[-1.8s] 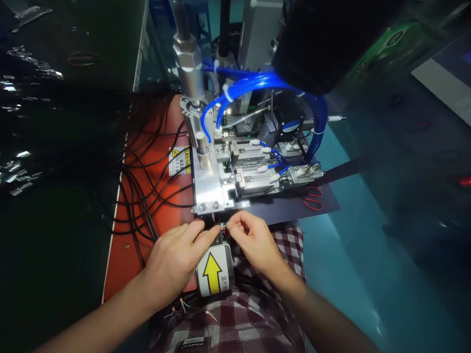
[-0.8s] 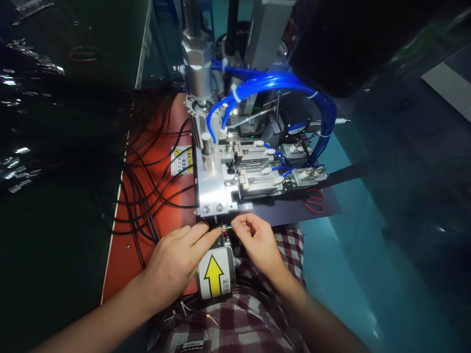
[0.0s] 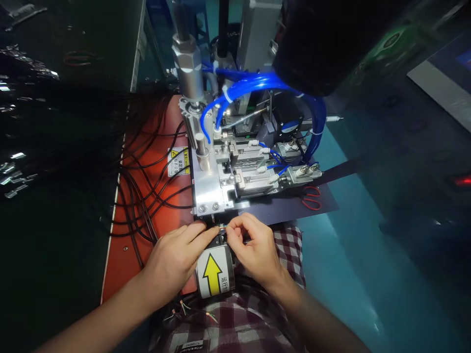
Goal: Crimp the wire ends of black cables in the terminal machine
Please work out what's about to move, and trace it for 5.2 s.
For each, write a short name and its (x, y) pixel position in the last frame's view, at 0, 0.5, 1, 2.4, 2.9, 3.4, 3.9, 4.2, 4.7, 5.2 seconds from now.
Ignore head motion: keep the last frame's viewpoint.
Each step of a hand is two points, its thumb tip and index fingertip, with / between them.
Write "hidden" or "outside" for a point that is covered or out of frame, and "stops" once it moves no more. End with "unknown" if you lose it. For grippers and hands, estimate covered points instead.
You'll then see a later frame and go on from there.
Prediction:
left hand: (207, 242)/(218, 229) (206, 239)/(215, 230) (204, 240)/(214, 230) (192, 247)/(210, 230) (190, 241)/(201, 242) (201, 245)/(219, 229) (197, 237)/(203, 236) (187, 242)/(198, 242) (186, 242)/(199, 242) (203, 248)/(221, 232)
right hand: (231, 228)/(230, 236) (225, 224)/(223, 227) (223, 223)/(225, 227) (225, 221)/(226, 228) (225, 220)/(228, 230) (229, 217)/(229, 229) (226, 221)/(229, 230) (227, 221)/(229, 228) (226, 221)/(228, 228) (231, 216)/(227, 227)

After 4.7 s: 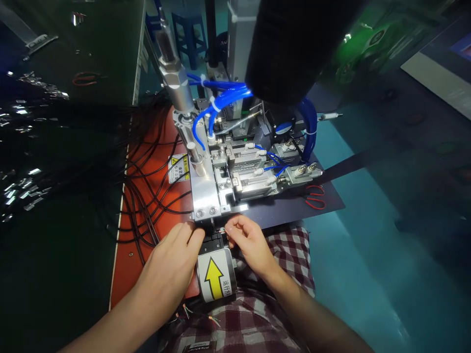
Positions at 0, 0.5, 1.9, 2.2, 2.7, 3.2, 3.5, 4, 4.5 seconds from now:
black cable with colored wire ends: (184, 307) (184, 307) (184, 307) (184, 307) (175, 301) (209, 267) (223, 262) (221, 255) (218, 250)
left hand: (187, 247)/(201, 246) (203, 252)/(221, 236) (176, 273)/(184, 242) (148, 275)/(183, 253) (156, 290)/(168, 303) (199, 281)/(202, 286) (221, 273)/(231, 255) (225, 258)/(231, 241) (220, 250)/(222, 245)
right hand: (225, 225)/(228, 232) (230, 220)/(227, 230) (247, 221)/(239, 230) (255, 225)/(247, 233) (269, 222)/(260, 229) (242, 261)/(234, 272) (232, 262)/(234, 270) (225, 255)/(226, 263) (225, 250)/(223, 261)

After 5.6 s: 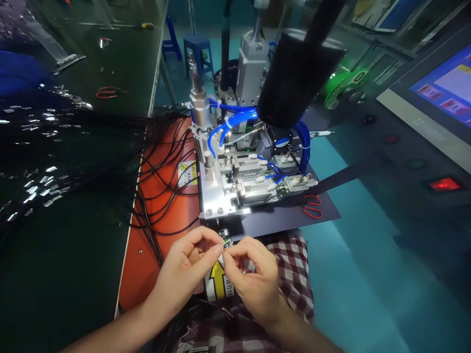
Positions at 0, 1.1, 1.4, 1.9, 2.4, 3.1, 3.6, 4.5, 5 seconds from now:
black cable with colored wire ends: (223, 248) (225, 259) (225, 265) (223, 253) (223, 251) (223, 250) (219, 255) (224, 234) (226, 235)
left hand: (226, 245)/(223, 247) (229, 254)/(221, 263) (230, 263)/(224, 272) (227, 248)/(221, 258) (227, 248)/(223, 256) (224, 247)/(220, 255) (226, 256)/(230, 255) (213, 244)/(227, 235) (213, 243)/(227, 232)
right hand: (229, 252)/(230, 266) (228, 256)/(231, 261) (230, 262)/(228, 269) (229, 253)/(229, 258) (227, 253)/(229, 255) (227, 250)/(226, 251) (228, 248)/(232, 258) (232, 228)/(235, 236) (231, 229)/(235, 236)

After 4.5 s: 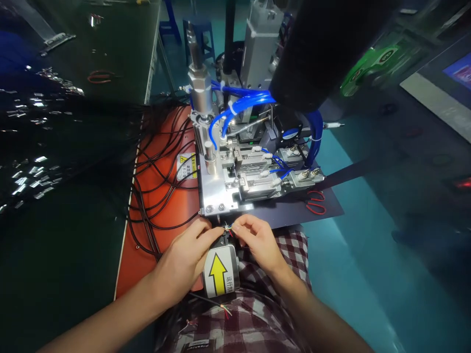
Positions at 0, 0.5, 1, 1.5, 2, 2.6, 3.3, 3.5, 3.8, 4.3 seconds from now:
right hand: (232, 225)/(236, 232) (232, 225)/(235, 232) (233, 225)/(234, 234) (231, 222)/(233, 230) (235, 227)/(234, 228) (231, 224)/(230, 229) (237, 221)/(236, 231) (229, 235)/(231, 242) (233, 229)/(234, 237) (235, 220)/(237, 235)

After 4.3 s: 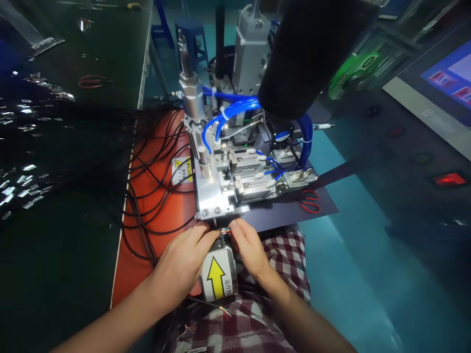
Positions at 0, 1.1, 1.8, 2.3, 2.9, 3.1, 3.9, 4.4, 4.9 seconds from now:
black cable with colored wire ends: (218, 306) (218, 306) (218, 306) (218, 306) (210, 294) (210, 291) (227, 254) (226, 254) (225, 250)
left hand: (207, 244)/(220, 234) (207, 252)/(224, 237) (193, 256)/(209, 239) (187, 268)/(195, 241) (196, 285)/(202, 282) (198, 297)/(205, 305) (233, 255)/(228, 265) (230, 253)/(224, 262) (227, 245)/(225, 252)
right hand: (232, 222)/(234, 238) (228, 223)/(230, 236) (228, 223)/(230, 236) (240, 221)/(233, 234) (259, 227)/(254, 239) (257, 233)/(253, 247) (243, 244)/(239, 253) (229, 255)/(232, 260) (227, 258)/(230, 265)

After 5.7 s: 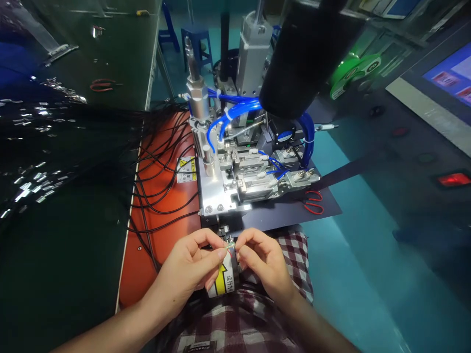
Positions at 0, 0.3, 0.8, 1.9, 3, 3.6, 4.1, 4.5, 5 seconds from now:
black cable with colored wire ends: (227, 248) (228, 248) (230, 258) (226, 250) (226, 250) (226, 251) (224, 238) (226, 231) (227, 230)
left hand: (229, 246)/(225, 254) (230, 248)/(225, 254) (233, 255)/(228, 264) (227, 250)/(220, 257) (227, 248)/(221, 258) (230, 251)/(221, 261) (218, 242)/(224, 241) (206, 240)/(225, 228) (208, 240)/(225, 228)
right hand: (238, 247)/(238, 253) (233, 248)/(235, 255) (237, 248)/(238, 257) (230, 251)/(231, 252) (227, 249)/(233, 254) (233, 248)/(233, 261) (238, 230)/(242, 244) (232, 224)/(235, 235) (233, 224)/(234, 233)

